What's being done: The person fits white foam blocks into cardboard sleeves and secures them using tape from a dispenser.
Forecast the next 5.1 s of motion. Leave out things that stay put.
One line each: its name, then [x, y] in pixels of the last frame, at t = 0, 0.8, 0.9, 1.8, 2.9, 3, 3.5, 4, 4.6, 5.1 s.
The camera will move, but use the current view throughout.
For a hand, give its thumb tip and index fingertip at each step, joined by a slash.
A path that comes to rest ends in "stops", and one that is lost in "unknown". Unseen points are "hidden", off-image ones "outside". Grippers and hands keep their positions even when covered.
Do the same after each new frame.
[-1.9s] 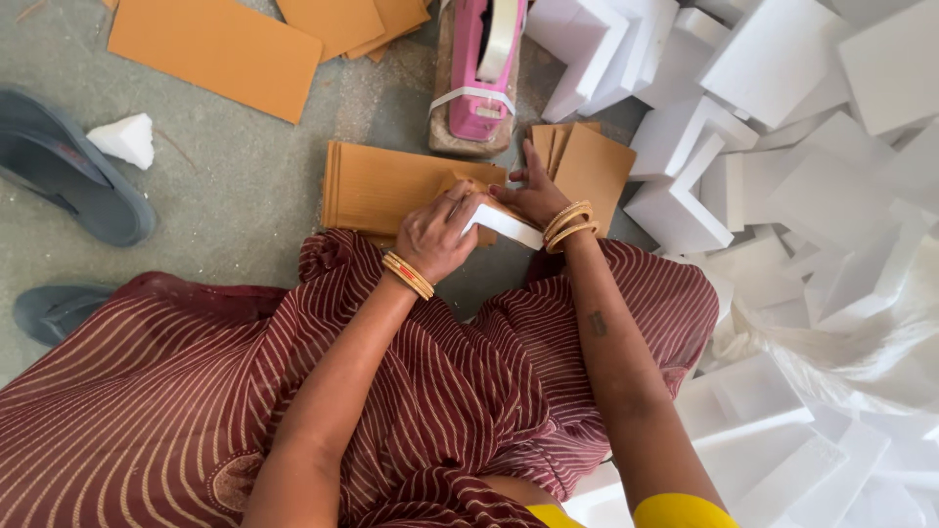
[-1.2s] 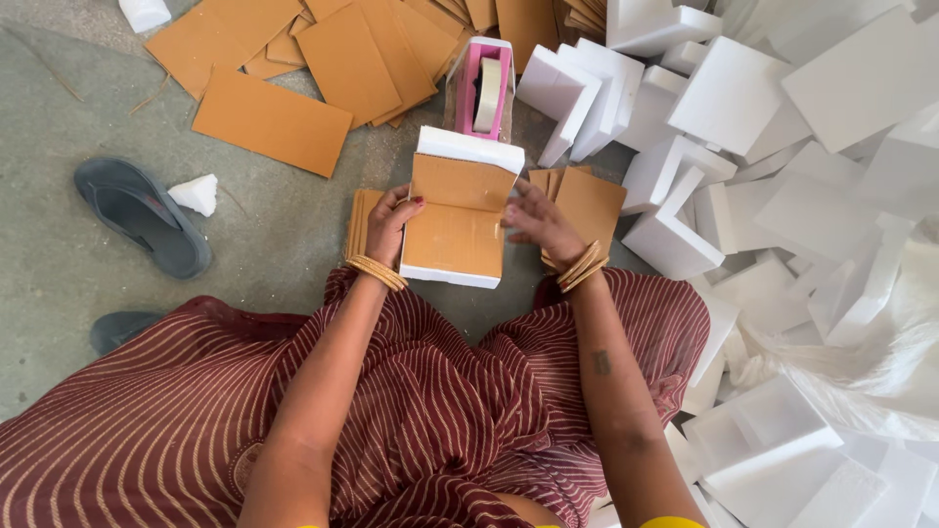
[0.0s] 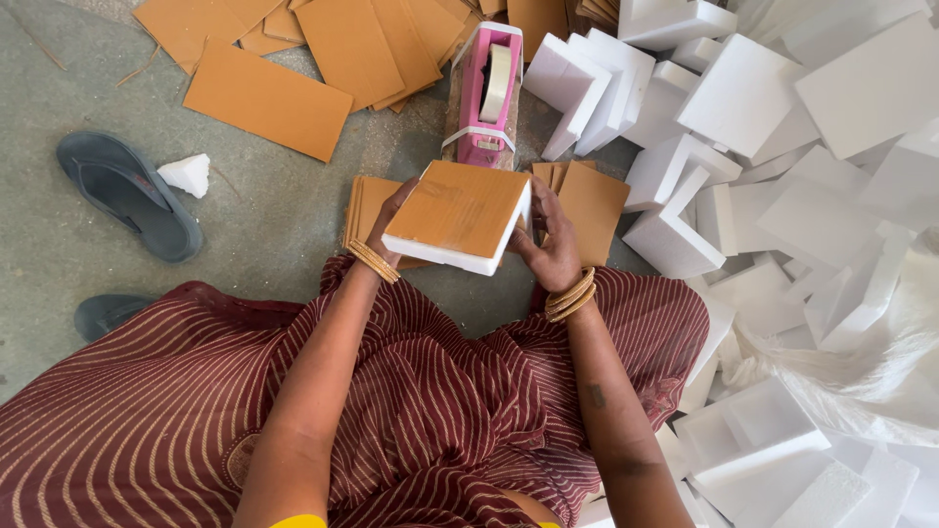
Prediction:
white foam corner with cardboard covering: [459, 216] [565, 218] [568, 218] [494, 181] hidden hidden hidden hidden hidden hidden
white L-shaped foam block: [671, 233] [671, 233] [671, 233] [671, 233] [671, 233] [671, 233] [710, 190] [476, 180] [460, 212] [454, 203]
left hand: [412, 194]/[431, 176] [517, 233]/[525, 182] [510, 219]/[524, 181] [453, 182]/[450, 150] [390, 210]/[375, 180] [390, 218]/[373, 181] [380, 214]/[353, 166] [375, 209]/[347, 184] [372, 206]/[350, 190] [366, 208]/[350, 185]
right hand: [505, 231]/[530, 179] [557, 223]/[551, 185] [556, 222]/[548, 188] [536, 217]/[522, 188] [758, 41]/[806, 26] [702, 125]/[741, 101] [689, 202]/[718, 205] [462, 221]/[475, 191] [465, 271]/[444, 235] [466, 250]/[436, 225]

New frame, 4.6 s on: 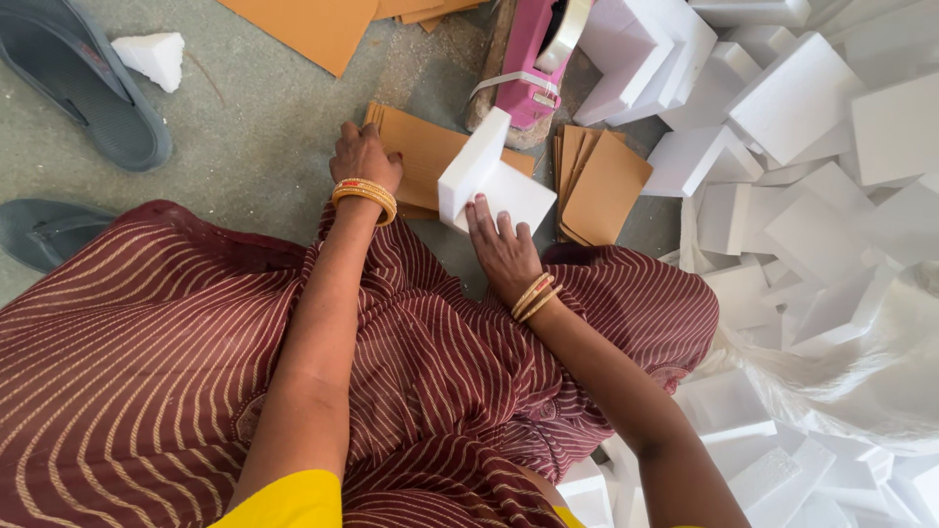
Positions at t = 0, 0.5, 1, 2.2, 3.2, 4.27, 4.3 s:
white L-shaped foam block: [490, 179] [486, 168] [483, 175] [476, 192] [501, 193] [510, 171] [513, 170]
long brown cardboard sheet: [425, 158] [425, 158] [419, 161] [451, 145] [456, 151] [472, 131] [475, 129]
left hand: [396, 157]/[372, 133] [389, 157]/[373, 128] [394, 145]/[378, 134] [431, 216]/[412, 168] [479, 201]/[466, 142] [505, 206]/[479, 130] [508, 209]/[481, 129]
right hand: [489, 246]/[474, 205] [494, 225]/[468, 193] [497, 231]/[470, 199] [531, 204]/[521, 196] [552, 198]/[564, 161] [561, 184]/[582, 150] [564, 181]/[585, 147]

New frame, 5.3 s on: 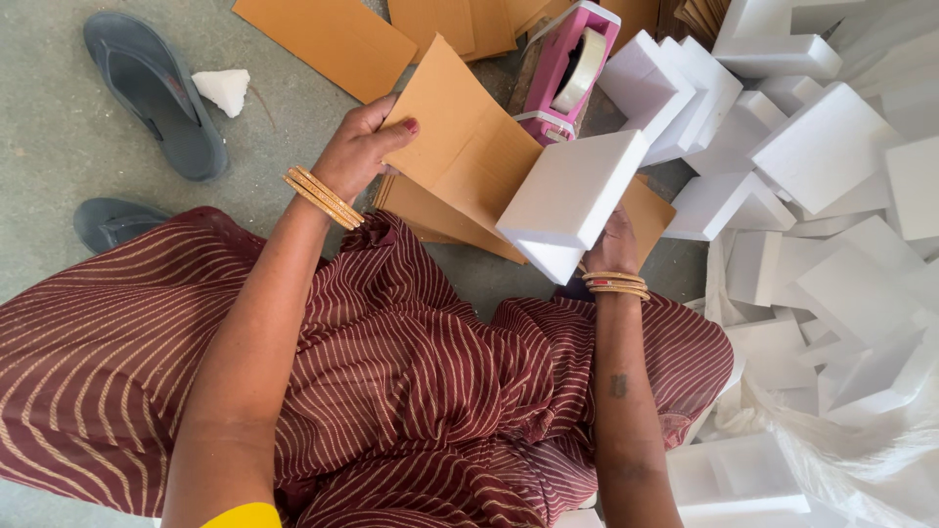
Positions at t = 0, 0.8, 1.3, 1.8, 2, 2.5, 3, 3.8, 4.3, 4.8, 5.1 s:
white L-shaped foam block: [572, 201] [539, 223] [557, 212] [561, 207] [559, 208] [565, 208] [570, 204] [547, 233] [513, 241] [482, 232] [487, 225]
long brown cardboard sheet: [469, 147] [476, 154] [467, 150] [473, 148] [477, 151] [483, 150] [492, 147] [554, 192] [521, 206] [490, 201] [498, 192]
left hand: [414, 125]/[426, 111] [449, 147]/[460, 135] [431, 129]/[443, 105] [486, 203]/[485, 210] [483, 198]/[488, 208] [509, 236]/[514, 195] [525, 251]/[513, 204] [494, 216]/[510, 168] [474, 206]/[503, 174] [462, 179]/[475, 173] [473, 189]/[469, 175]
right hand: [600, 205]/[593, 187] [585, 201]/[582, 186] [601, 198]/[590, 179] [600, 194]/[596, 174] [615, 194]/[601, 179] [608, 196]/[589, 184] [594, 210]/[585, 196] [571, 189]/[579, 145] [551, 219]/[558, 185] [549, 219]/[544, 179] [530, 214]/[533, 186]

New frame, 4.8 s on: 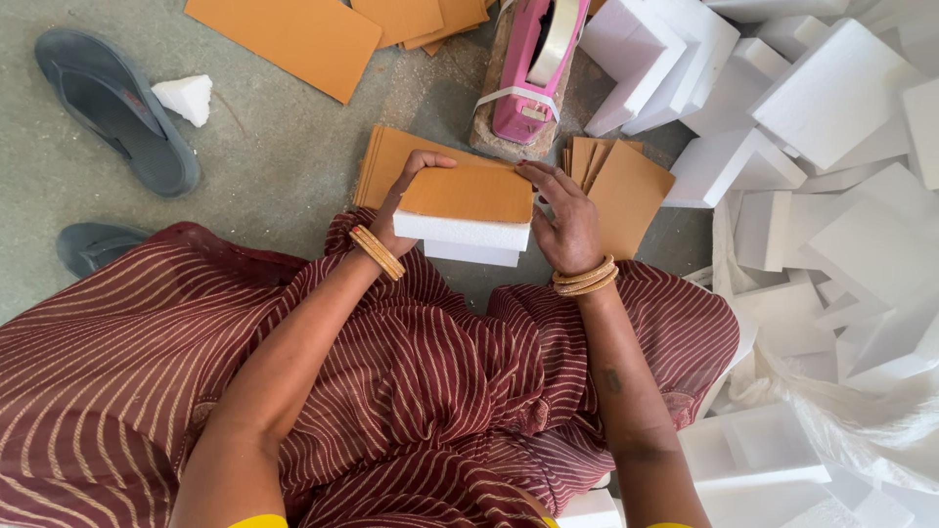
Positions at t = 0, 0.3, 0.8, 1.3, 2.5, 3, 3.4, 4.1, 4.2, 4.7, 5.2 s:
white L-shaped foam block: [464, 227] [470, 217] [479, 200] [493, 194] [504, 191] [498, 189] [491, 197] [490, 186] [493, 182] [505, 181] [497, 176]
long brown cardboard sheet: [468, 194] [478, 182] [493, 157] [511, 159] [518, 153] [514, 149] hidden hidden hidden [517, 153] [502, 148]
small folded brown cardboard sheet: [628, 197] [628, 197] [628, 197] [628, 197] [624, 190] [618, 188] [575, 222] [467, 220] [472, 216] [498, 191] [495, 190]
left hand: [437, 174]/[450, 166] [452, 181]/[446, 166] [459, 186]/[445, 150] [469, 163]/[473, 150] [485, 172]/[489, 143] [486, 171]/[487, 144] [484, 170]/[490, 150] [490, 199]/[494, 153] [486, 202]/[496, 141] [481, 168]/[487, 153] [484, 180]/[472, 119]
right hand: [532, 207]/[521, 166] [513, 202]/[513, 172] [506, 197]/[515, 176] [505, 192]/[516, 170] [617, 206]/[647, 145] [626, 195]/[666, 150] [624, 224]/[639, 201] [504, 195]/[503, 167] [500, 189]/[504, 151] [503, 194]/[545, 125] [507, 179]/[529, 150]

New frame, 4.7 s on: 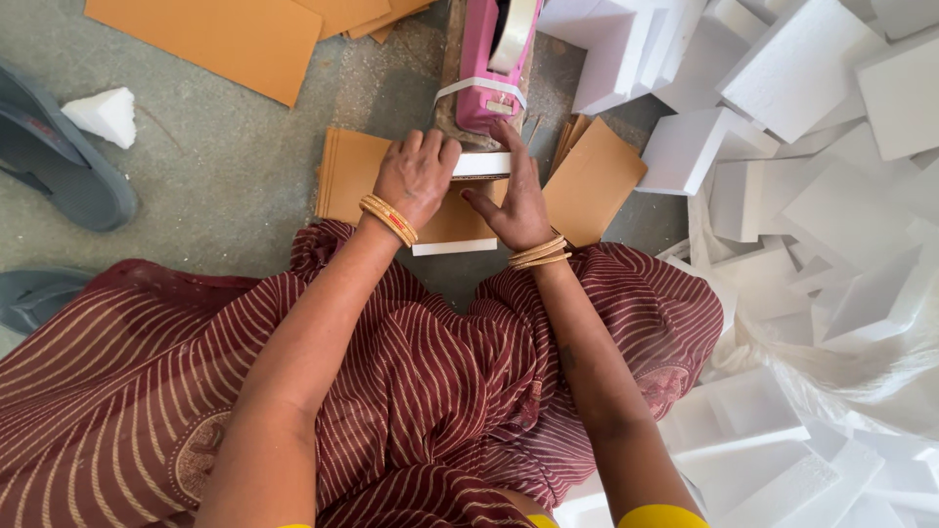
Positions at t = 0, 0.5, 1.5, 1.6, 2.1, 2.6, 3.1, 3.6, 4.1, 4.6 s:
left hand: [440, 168]/[445, 152] [444, 181]/[425, 119] [445, 182]/[438, 137] [446, 180]/[438, 143] [444, 178]/[443, 136] [448, 179]/[442, 147] [451, 172]/[447, 141] [460, 179]/[456, 145] [459, 183]/[461, 149] [433, 175]/[453, 141]
right hand: [466, 196]/[504, 122] [469, 180]/[489, 147] [467, 184]/[488, 155] [468, 183]/[488, 154] [468, 185]/[489, 157] [520, 78]/[508, 90] [470, 208]/[469, 212] [475, 211]/[473, 214] [471, 187]/[478, 198] [518, 173]/[528, 150]

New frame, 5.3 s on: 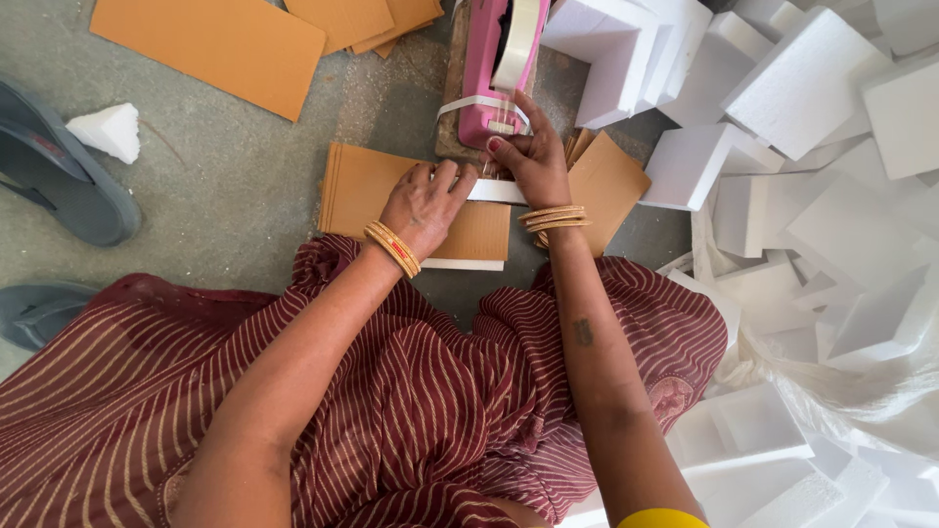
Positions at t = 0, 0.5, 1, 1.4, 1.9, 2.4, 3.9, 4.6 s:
white L-shaped foam block: [481, 201] [477, 236] [452, 207] [460, 200] [468, 192] [480, 199] [480, 198] [479, 212]
long brown cardboard sheet: hidden [472, 206] hidden hidden hidden hidden hidden [491, 192]
small folded brown cardboard sheet: [471, 232] [464, 256] [460, 231] [433, 212] [468, 236] [467, 232] [463, 233] [463, 245]
left hand: [447, 197]/[465, 167] [445, 230]/[464, 206] [410, 203]/[391, 175] [433, 243]/[419, 237] [455, 205]/[463, 154] [444, 191]/[460, 167] [447, 192]/[463, 167] [442, 209]/[465, 187]
right hand: [495, 142]/[517, 91] [485, 203]/[516, 151] [494, 186]/[494, 177] [478, 243]/[504, 180] [486, 205]/[471, 152] [528, 167]/[530, 141] [525, 205]/[537, 148] [495, 153]/[520, 104]

